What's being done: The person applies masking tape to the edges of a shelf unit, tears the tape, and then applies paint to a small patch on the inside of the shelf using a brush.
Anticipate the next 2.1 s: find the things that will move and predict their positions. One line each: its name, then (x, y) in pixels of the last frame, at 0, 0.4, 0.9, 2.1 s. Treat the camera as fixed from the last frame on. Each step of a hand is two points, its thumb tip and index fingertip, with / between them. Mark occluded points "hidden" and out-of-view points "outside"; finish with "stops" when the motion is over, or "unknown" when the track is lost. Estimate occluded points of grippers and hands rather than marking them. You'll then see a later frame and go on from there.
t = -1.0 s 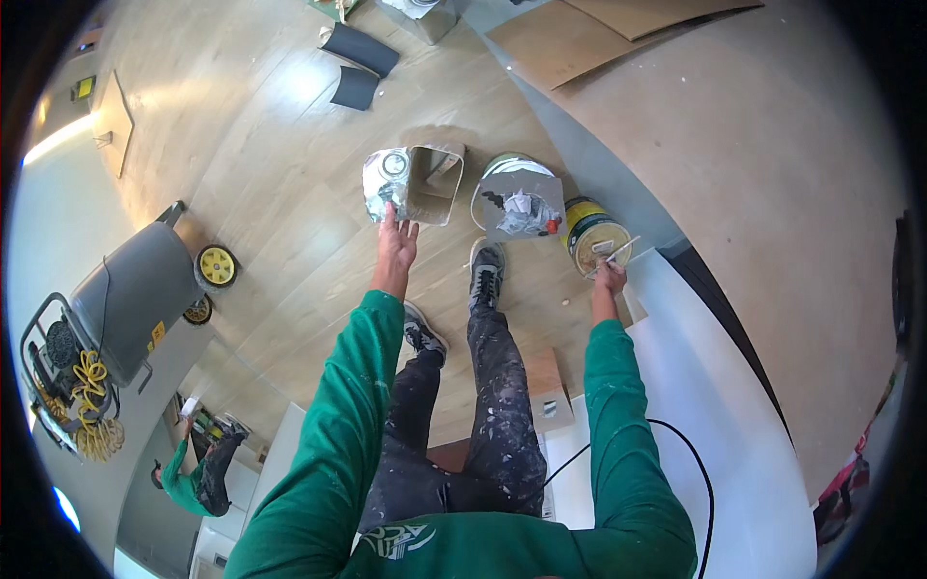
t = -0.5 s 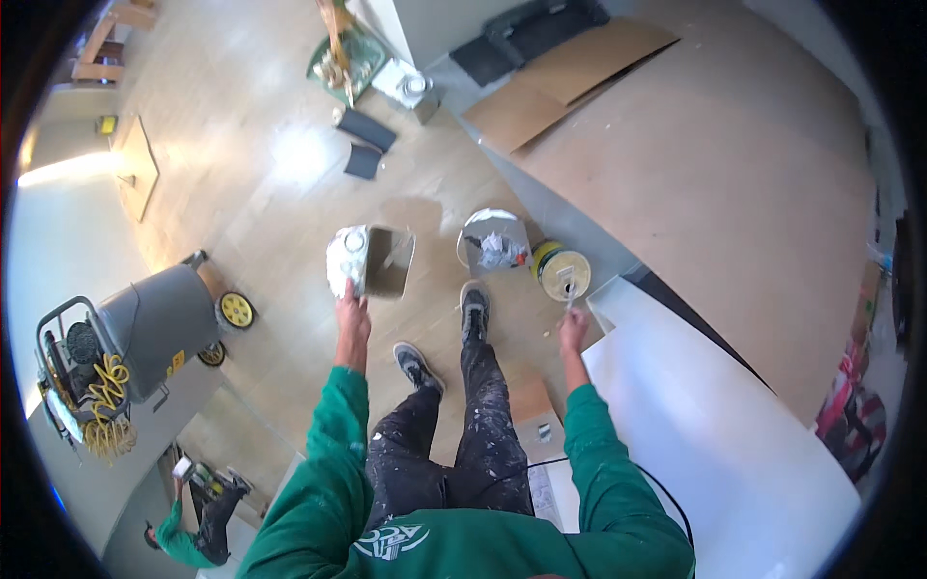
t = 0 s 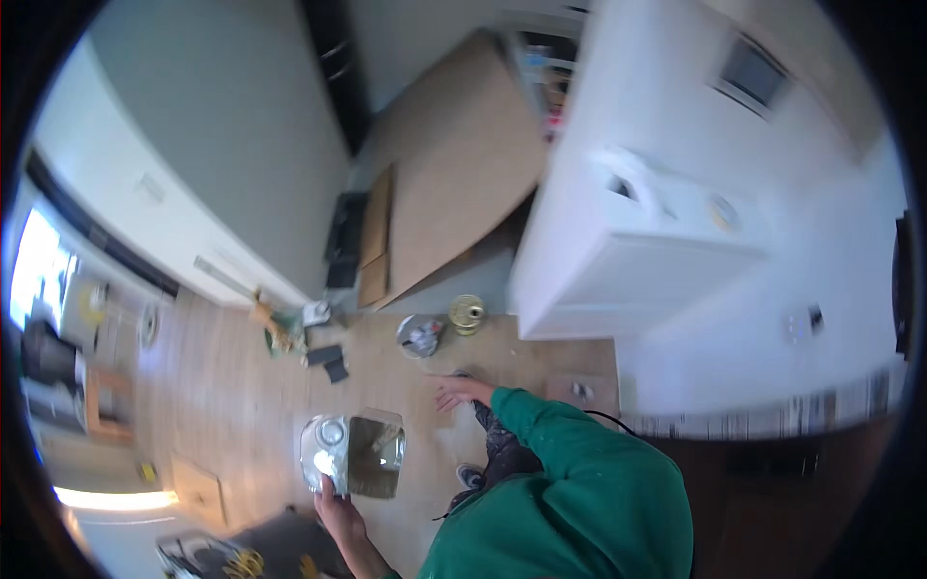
cut-open square metal paint can: (352, 453) (450, 478) (619, 449) (573, 463)
left hand: (322, 476)/(321, 465) (413, 505)/(415, 477) (646, 528)/(615, 474) (610, 511)/(579, 488)
right hand: (427, 374)/(433, 390) (510, 432)/(483, 438) (636, 418)/(611, 433) (624, 437)/(608, 453)

